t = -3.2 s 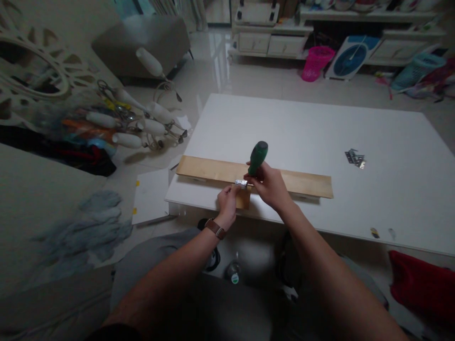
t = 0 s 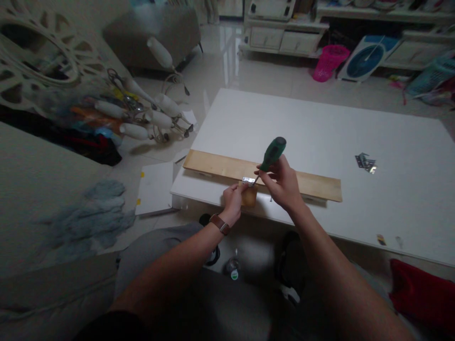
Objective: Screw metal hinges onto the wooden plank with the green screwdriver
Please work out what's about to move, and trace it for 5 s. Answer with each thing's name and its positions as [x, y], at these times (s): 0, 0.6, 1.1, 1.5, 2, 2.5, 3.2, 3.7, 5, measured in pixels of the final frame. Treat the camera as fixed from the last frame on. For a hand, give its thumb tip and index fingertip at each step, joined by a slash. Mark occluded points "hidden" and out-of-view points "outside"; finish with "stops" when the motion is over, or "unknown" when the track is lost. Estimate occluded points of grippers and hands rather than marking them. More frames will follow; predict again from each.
green-handled screwdriver: [268, 161] [266, 171] [259, 172] [266, 165] [263, 169] [268, 165] [263, 165] stops
right hand: [258, 173]/[262, 165] [254, 179]/[252, 177] [251, 179]/[252, 181] [254, 176]/[255, 170] [255, 179]/[254, 174] [256, 176]/[253, 169] stops

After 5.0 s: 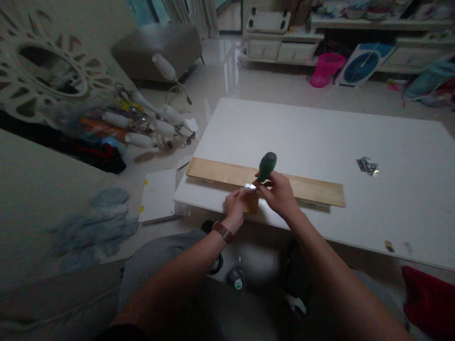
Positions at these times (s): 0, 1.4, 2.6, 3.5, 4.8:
green-handled screwdriver: [264, 171] [292, 156] [272, 170] [266, 170] [276, 177]
right hand: [254, 182]/[253, 178] [290, 155]/[281, 158] [262, 179]/[264, 166] [260, 175]/[268, 151] [261, 170]/[272, 164]

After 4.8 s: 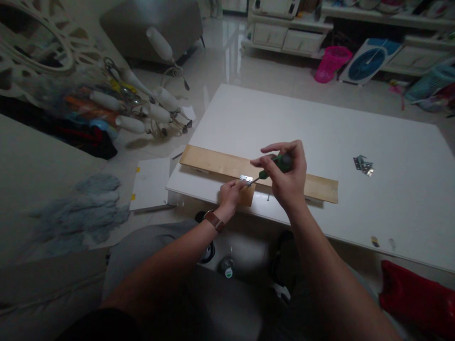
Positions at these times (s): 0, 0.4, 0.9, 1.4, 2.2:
green-handled screwdriver: [274, 167] [259, 163] [263, 159] [261, 163] [266, 167]
right hand: [259, 159]/[271, 153] [254, 163]/[256, 150] [260, 158]/[261, 145] [256, 163]/[253, 148] [254, 163]/[264, 153]

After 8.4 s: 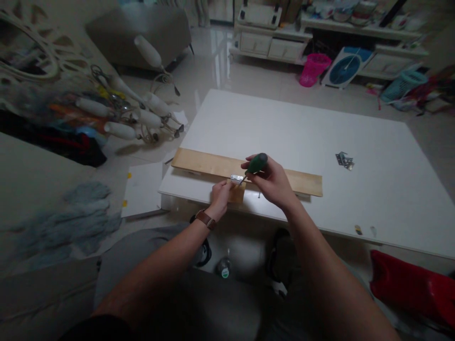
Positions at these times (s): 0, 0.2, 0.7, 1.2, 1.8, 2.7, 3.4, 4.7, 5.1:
green-handled screwdriver: [252, 168] [253, 165] [250, 166] [252, 167] [235, 170] [238, 164] [245, 168] [274, 157] [276, 169]
left hand: [236, 182]/[236, 184] [239, 183]/[237, 183] [241, 182]/[237, 183] [242, 182]/[237, 183] [240, 184]/[236, 184] [240, 183]/[235, 184] [240, 183]/[236, 184] [240, 184]/[237, 183] [231, 186]/[218, 180]
right hand: [246, 175]/[245, 162] [244, 172]/[247, 164] [246, 177]/[243, 170] [249, 179]/[243, 171] [242, 179]/[233, 166] [242, 177]/[236, 171] [243, 177]/[239, 171] [257, 164]/[263, 154] [264, 171]/[267, 174]

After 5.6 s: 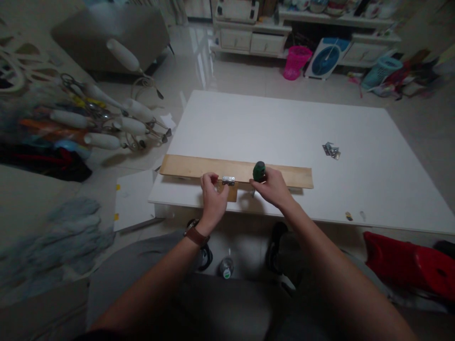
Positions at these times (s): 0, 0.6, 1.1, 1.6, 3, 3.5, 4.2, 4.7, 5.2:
green-handled screwdriver: [258, 174] [260, 173] [271, 165] [271, 165] [264, 165] [274, 158] [261, 165] [251, 168] [238, 169]
small dark screw: [253, 194] [253, 193] [247, 196] [243, 197] hidden [239, 189] hidden hidden hidden
left hand: [224, 186]/[218, 179] [225, 185]/[223, 181] [245, 201]/[247, 189] [248, 198]/[249, 205] [245, 197]/[244, 206] [228, 191]/[226, 189] [219, 183]/[221, 190] [219, 183]/[223, 187] [222, 184]/[223, 186]
right hand: [252, 180]/[257, 181] [254, 177]/[258, 179] [260, 168]/[266, 170] [259, 165]/[266, 168] [249, 170]/[257, 166] [260, 157]/[267, 158] [244, 163]/[253, 163] [236, 169]/[242, 169] [223, 172]/[234, 174]

